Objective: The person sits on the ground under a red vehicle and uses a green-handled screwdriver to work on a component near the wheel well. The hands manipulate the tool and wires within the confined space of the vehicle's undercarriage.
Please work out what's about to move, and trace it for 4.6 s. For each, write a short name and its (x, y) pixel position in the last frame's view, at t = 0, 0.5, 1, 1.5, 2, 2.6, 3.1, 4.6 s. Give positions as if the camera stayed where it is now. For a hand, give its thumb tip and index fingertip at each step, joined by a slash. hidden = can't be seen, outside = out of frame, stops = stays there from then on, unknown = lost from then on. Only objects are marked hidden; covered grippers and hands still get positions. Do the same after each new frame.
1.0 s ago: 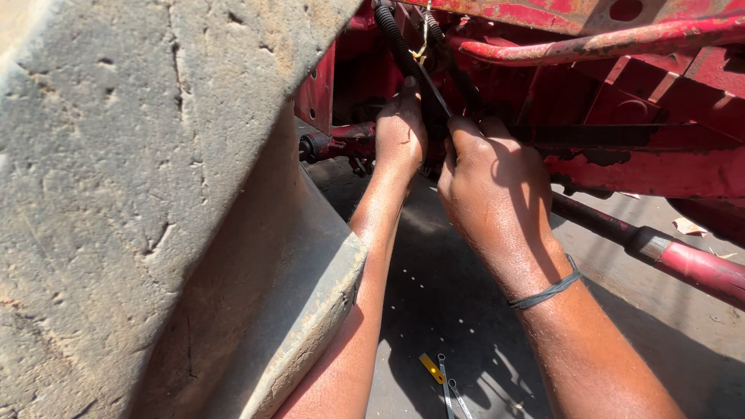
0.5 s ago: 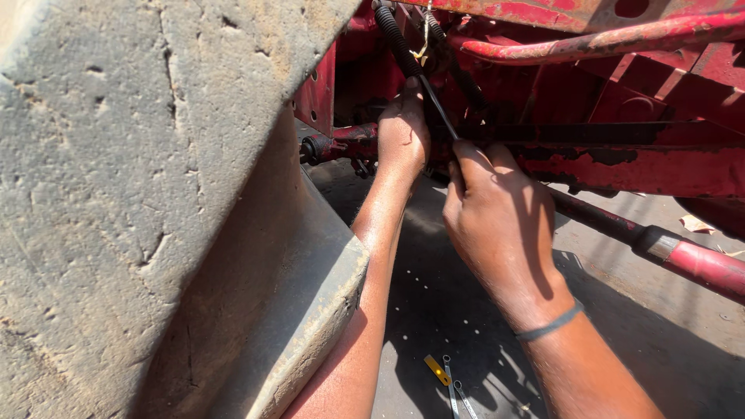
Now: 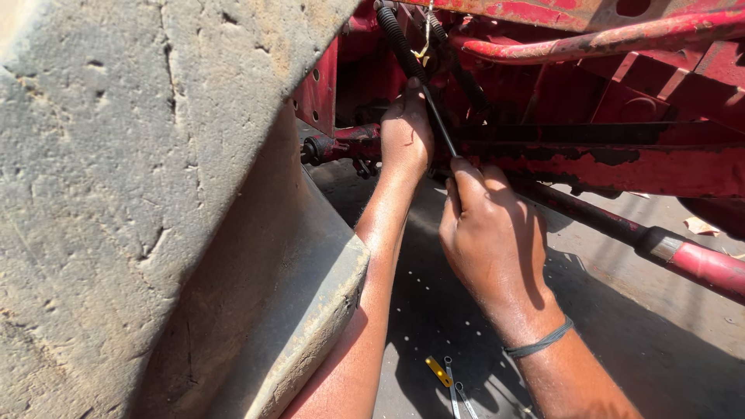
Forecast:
green-handled screwdriver: (452, 150) (449, 137) (440, 114) (433, 112) (445, 136) (446, 148) (452, 146) (448, 134)
right hand: (452, 182)/(455, 158) (450, 177)/(451, 161) (445, 153)/(445, 148) (441, 156)/(447, 147) (450, 179)/(449, 159) (457, 195)/(452, 170) (461, 192)/(456, 164) (447, 163)/(449, 146)

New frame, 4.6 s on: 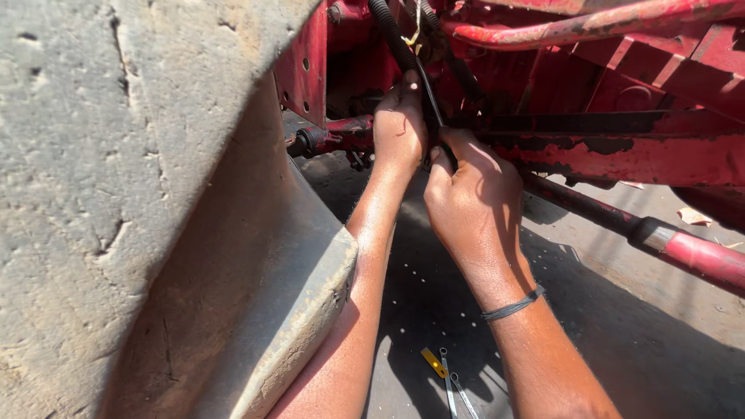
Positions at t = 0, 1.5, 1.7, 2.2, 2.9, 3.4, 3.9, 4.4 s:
green-handled screwdriver: (441, 125) (449, 163) (453, 160) (456, 160) (450, 160) (454, 174) (449, 158) (449, 155)
left hand: (412, 79)/(427, 88) (418, 80)/(431, 90) (421, 81)/(432, 93) (419, 79)/(432, 92) (414, 73)/(432, 91) (418, 77)/(430, 94) (430, 72)/(434, 97) (425, 75)/(435, 88)
right hand: (441, 154)/(442, 136) (454, 203)/(459, 167) (457, 192)/(467, 166) (457, 204)/(472, 180) (451, 207)/(464, 183) (452, 205)/(461, 181) (450, 196)/(463, 170) (450, 194)/(465, 168)

